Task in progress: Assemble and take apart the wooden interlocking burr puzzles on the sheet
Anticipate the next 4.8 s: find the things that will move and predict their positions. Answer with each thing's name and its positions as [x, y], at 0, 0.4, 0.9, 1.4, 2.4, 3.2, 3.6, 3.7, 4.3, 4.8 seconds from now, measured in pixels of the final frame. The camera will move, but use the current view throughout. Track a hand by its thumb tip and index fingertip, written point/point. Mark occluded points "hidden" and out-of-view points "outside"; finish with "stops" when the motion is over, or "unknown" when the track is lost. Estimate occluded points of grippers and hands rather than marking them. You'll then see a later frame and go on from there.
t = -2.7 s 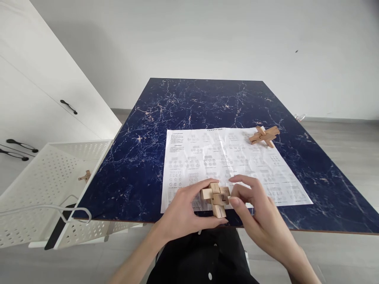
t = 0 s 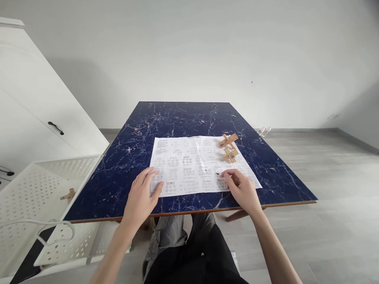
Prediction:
left hand: [162, 182]/[159, 174] [160, 182]/[158, 172] [161, 182]/[158, 172] [161, 182]/[158, 172] [159, 174]/[151, 166] [159, 176]/[154, 170] [157, 178]/[154, 172] [157, 178]/[153, 172] stops

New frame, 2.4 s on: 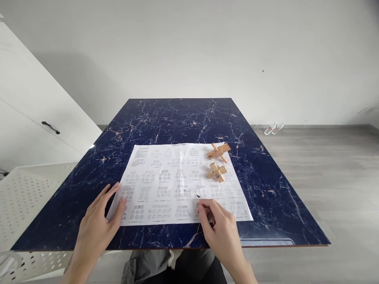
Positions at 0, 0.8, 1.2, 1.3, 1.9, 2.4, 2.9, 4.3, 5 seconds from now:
left hand: [125, 201]/[121, 187] [124, 204]/[123, 193] [122, 206]/[123, 195] [121, 207]/[122, 195] [117, 209]/[119, 197] [117, 209]/[119, 197] [118, 210]/[119, 199] [122, 210]/[124, 201] [121, 212]/[123, 202]
right hand: [202, 208]/[197, 210] [200, 211]/[197, 212] [198, 212]/[197, 213] [197, 211]/[196, 212] [195, 210]/[197, 210] [197, 209]/[197, 208] [196, 208]/[197, 208] [198, 208]/[199, 208] [219, 179]/[219, 180]

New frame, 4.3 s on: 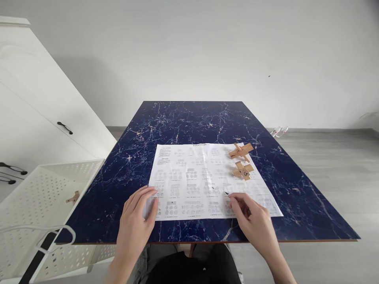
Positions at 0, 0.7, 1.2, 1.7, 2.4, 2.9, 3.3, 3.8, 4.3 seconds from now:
flat-slat wooden cross puzzle: [241, 151] [241, 151] [239, 151] [182, 188] [174, 202] stops
left hand: [158, 201]/[158, 192] [158, 203]/[158, 194] [157, 203]/[157, 195] [171, 211]/[160, 181] [184, 225]/[176, 184] [183, 224]/[174, 184] [182, 224]/[174, 185] [180, 219]/[172, 184] [185, 232]/[173, 182]
right hand: [231, 200]/[229, 201] [253, 172]/[251, 173] [239, 149]/[249, 149] [190, 184]/[195, 180] [184, 195]/[187, 192] [183, 202]/[184, 200] [181, 201]/[182, 201] [182, 202]/[181, 201] [183, 202]/[180, 197]

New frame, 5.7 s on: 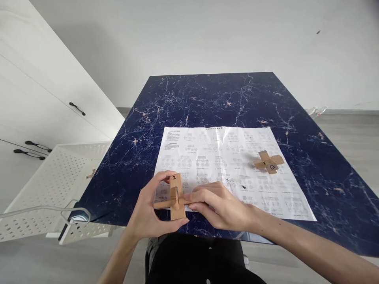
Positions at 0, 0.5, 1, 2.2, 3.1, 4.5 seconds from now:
flat-slat wooden cross puzzle: [176, 199] [180, 196] [182, 188] [180, 203] [178, 199] [180, 197]
left hand: [185, 215]/[177, 174] [189, 220]/[181, 177] [193, 224]/[177, 167] [192, 228]/[183, 178] [193, 224]/[180, 176] [194, 219]/[182, 174]
right hand: [191, 205]/[185, 205] [192, 198]/[188, 197] [192, 187]/[190, 186] [189, 202]/[189, 198] [187, 196]/[185, 195] [191, 199]/[185, 193]

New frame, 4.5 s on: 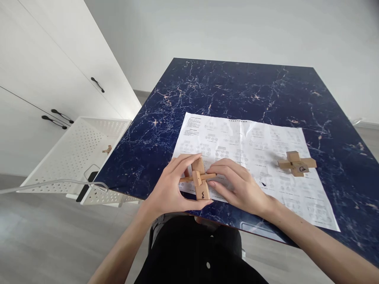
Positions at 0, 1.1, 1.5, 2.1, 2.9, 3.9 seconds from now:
flat-slat wooden cross puzzle: [200, 178] [200, 180] [199, 178] [199, 179] [198, 177] [192, 170]
left hand: [210, 201]/[205, 156] [212, 208]/[206, 164] [210, 203]/[204, 161] [209, 205]/[206, 161] [208, 203]/[204, 158] [203, 190]/[191, 149]
right hand: [211, 182]/[206, 175] [213, 176]/[210, 175] [209, 179]/[210, 167] [205, 183]/[203, 181] [204, 182]/[206, 184] [219, 157]/[220, 150]

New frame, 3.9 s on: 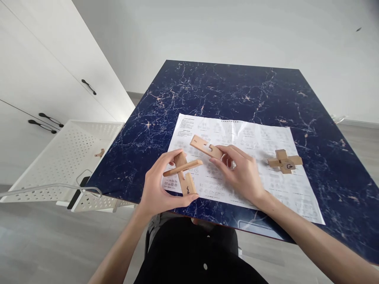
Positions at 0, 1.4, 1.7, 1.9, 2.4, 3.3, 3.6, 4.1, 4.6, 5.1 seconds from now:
flat-slat wooden cross puzzle: [184, 172] [197, 185] [198, 186] [204, 189] [212, 190] [185, 173] [192, 177] [206, 169] [183, 133] [178, 132]
flat notched wooden slat marked 1: [206, 148] [199, 155] [199, 155] [199, 155] [199, 155] [207, 147] [204, 152] [213, 156] [186, 125] [178, 120]
flat slotted wooden slat marked 2: hidden [200, 167] [206, 163] [204, 163] [214, 160] [201, 158] [201, 158] [209, 163] [185, 129] [179, 125]
left hand: [196, 192]/[183, 152] [208, 217]/[201, 155] [196, 182]/[210, 171] [200, 183]/[215, 174] [203, 181]/[223, 173] [180, 160]/[174, 159] [186, 161]/[187, 148] [216, 168]/[213, 150] [187, 130]/[185, 121] [179, 138]/[170, 120]
right hand: [212, 158]/[213, 151] [208, 169]/[209, 172] [213, 166]/[213, 171] [213, 166]/[216, 171] [216, 162]/[218, 168] [218, 150]/[220, 157] [215, 153]/[217, 160] [221, 149]/[220, 156] stops

